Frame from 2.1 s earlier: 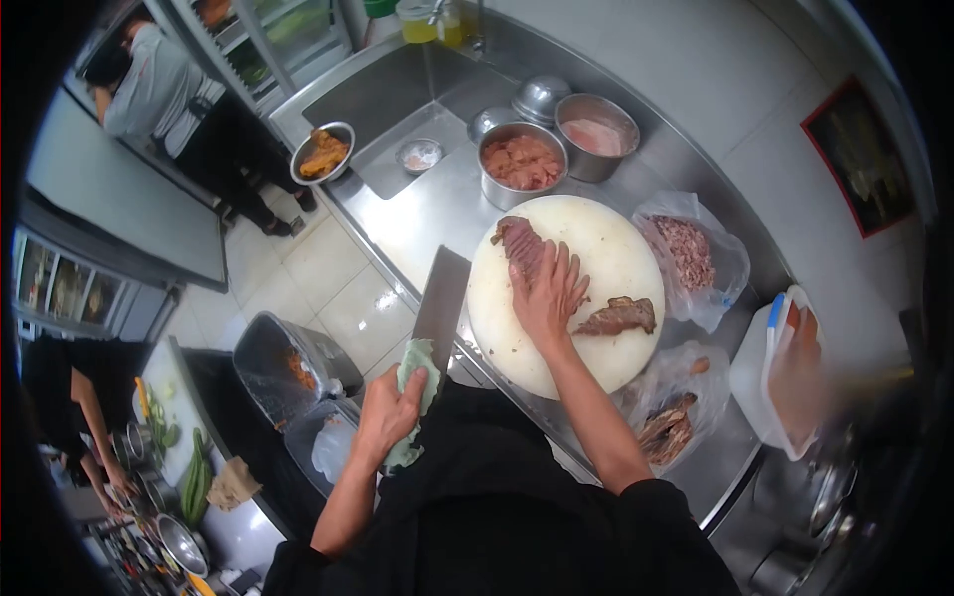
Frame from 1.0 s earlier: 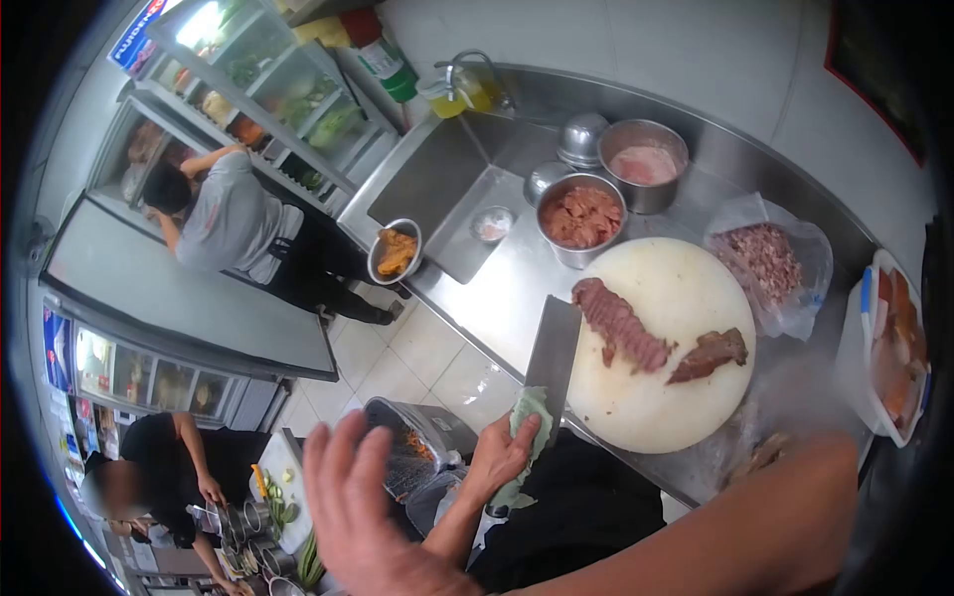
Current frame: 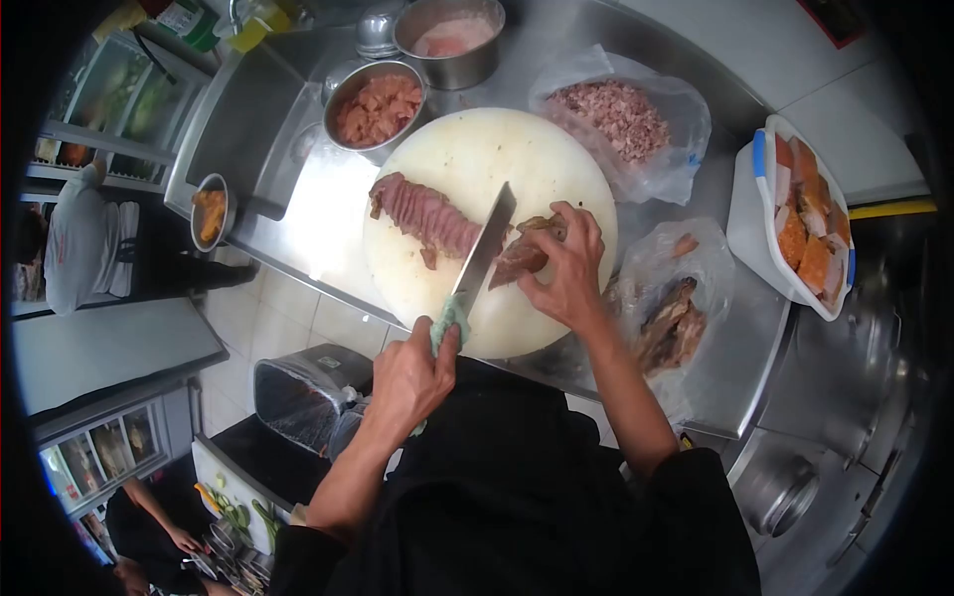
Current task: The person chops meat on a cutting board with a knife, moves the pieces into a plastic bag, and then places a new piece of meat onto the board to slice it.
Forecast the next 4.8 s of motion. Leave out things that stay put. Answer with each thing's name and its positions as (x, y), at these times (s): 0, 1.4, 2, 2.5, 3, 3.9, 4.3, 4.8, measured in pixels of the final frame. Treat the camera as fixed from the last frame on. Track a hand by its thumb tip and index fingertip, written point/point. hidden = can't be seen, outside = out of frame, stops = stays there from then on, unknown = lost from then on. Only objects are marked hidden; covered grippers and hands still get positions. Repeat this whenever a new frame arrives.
steel cleaver: (480, 256) (533, 176) (518, 230) (526, 226) (545, 172) (539, 214) (548, 184) (535, 207)
light green cloth: (450, 325) (506, 218) (487, 290) (497, 277) (519, 210) (508, 259) (522, 229) (499, 271)
left hand: (452, 330)/(430, 338) (507, 221)/(488, 224) (486, 301)/(463, 311) (495, 292)/(474, 295) (517, 216)/(499, 219) (503, 275)/(484, 274) (523, 237)/(502, 239) (502, 281)/(486, 277)

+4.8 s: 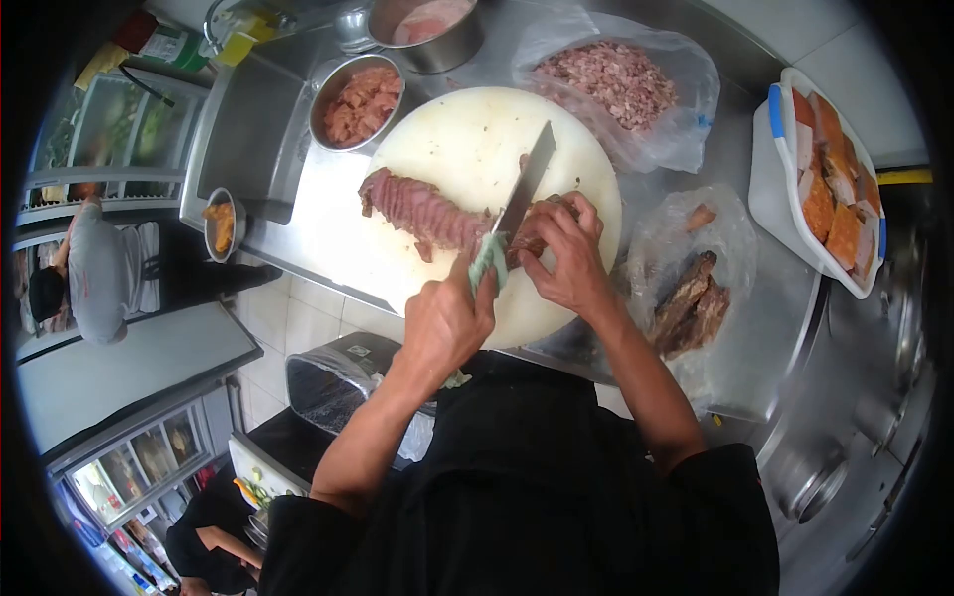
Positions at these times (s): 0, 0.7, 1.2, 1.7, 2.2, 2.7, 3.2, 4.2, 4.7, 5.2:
steel cleaver: (520, 191) (504, 246) (519, 140) (504, 248) (517, 218) (518, 170) (516, 226) (546, 149) (342, 216) (328, 318)
light green cloth: (487, 262) (473, 309) (493, 205) (472, 318) (489, 280) (486, 241) (486, 290) (531, 185) (357, 305) (356, 387)
brown chunk of cooked meat: (540, 229) (538, 234) (536, 231) (536, 234) (539, 233) (536, 231) (540, 234) (538, 259) (560, 236) (560, 236)
left hand: (490, 273)/(475, 269) (477, 322)/(458, 317) (494, 213)/(478, 220) (473, 328)/(453, 329) (494, 290)/(476, 285) (490, 252)/(472, 253) (488, 300)/(469, 301) (531, 203)/(511, 207) (349, 293)/(363, 289) (344, 371)/(358, 372)
right hand: (526, 251)/(527, 228) (524, 252)/(528, 231) (528, 254)/(532, 227) (526, 252)/(529, 226) (524, 257)/(528, 230) (531, 252)/(534, 226) (527, 253)/(533, 227) (517, 266)/(520, 241) (521, 241)/(505, 211) (440, 245)/(448, 190)

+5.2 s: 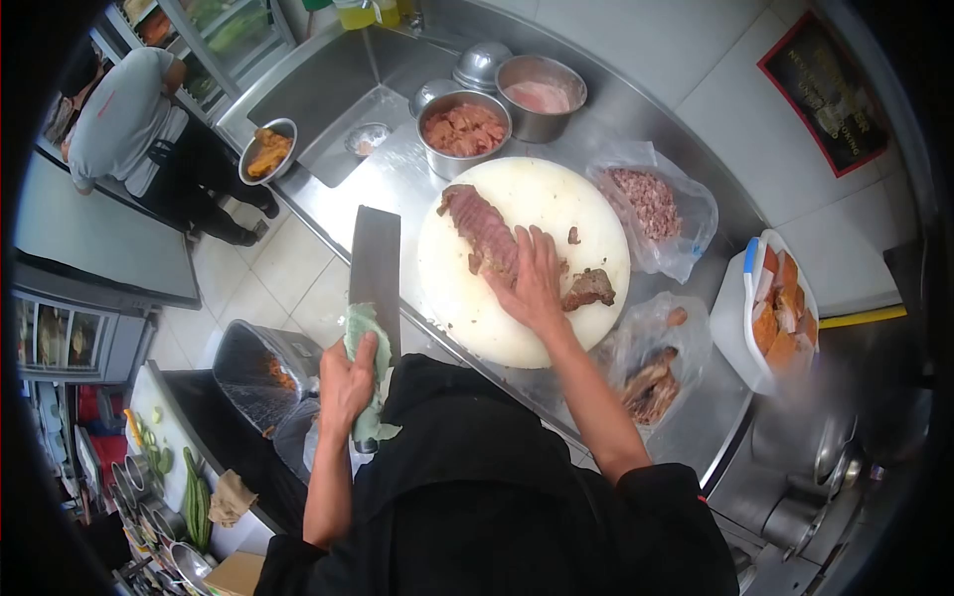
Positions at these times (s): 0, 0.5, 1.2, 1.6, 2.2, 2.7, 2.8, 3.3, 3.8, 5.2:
steel cleaver: (374, 276) (389, 276) (390, 281) (401, 283) (433, 286) (538, 292) (557, 290) (565, 293) (586, 267) (558, 271)
light green cloth: (367, 352) (376, 350) (375, 355) (382, 356) (404, 360) (495, 338) (512, 333) (523, 327) (551, 299) (514, 320)
small meat scrap: (574, 235) (574, 235) (571, 232) (605, 235) (601, 242) stops
left hand: (369, 329)/(370, 340) (379, 330)/(381, 342) (381, 334)/(382, 346) (388, 334)/(390, 351) (412, 340)/(406, 349) (499, 342)/(476, 343) (513, 340)/(491, 339) (524, 331)/(505, 326) (551, 307)/(538, 295) (518, 321)/(498, 324)
right hand: (493, 264)/(521, 225) (484, 248)/(512, 223) (573, 234)/(567, 225) (595, 233)/(595, 224) (584, 292)/(603, 264) (572, 298)/(595, 277) (568, 301)/(593, 280) (567, 301)/(590, 280) (555, 308)/(575, 284) (562, 302)/(583, 282)

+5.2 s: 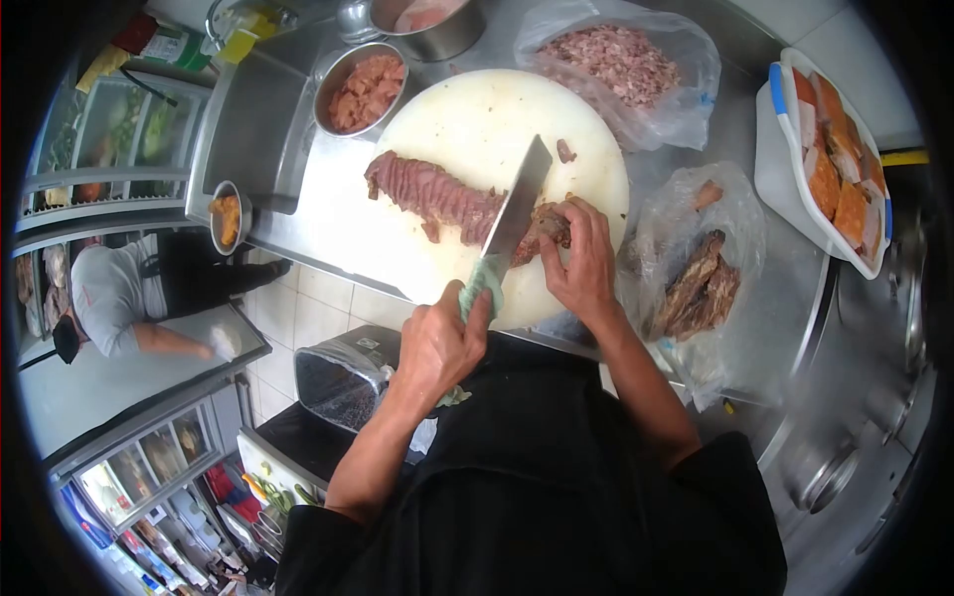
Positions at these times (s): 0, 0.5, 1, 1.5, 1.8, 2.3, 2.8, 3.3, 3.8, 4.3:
steel cleaver: (514, 209) (519, 243) (527, 228) (558, 159) (530, 127) (529, 224) (529, 228) (546, 139) (531, 232) (538, 223)
light green cloth: (481, 291) (483, 314) (491, 295) (533, 211) (501, 196) (491, 297) (493, 298) (510, 214) (490, 305) (500, 288)
left hand: (484, 293)/(467, 301) (483, 316)/(464, 323) (495, 302)/(476, 305) (536, 219)/(516, 227) (508, 207)/(492, 215) (493, 310)/(471, 314) (496, 305)/(481, 299) (515, 220)/(502, 215) (493, 312)/(472, 316) (505, 296)/(483, 297)

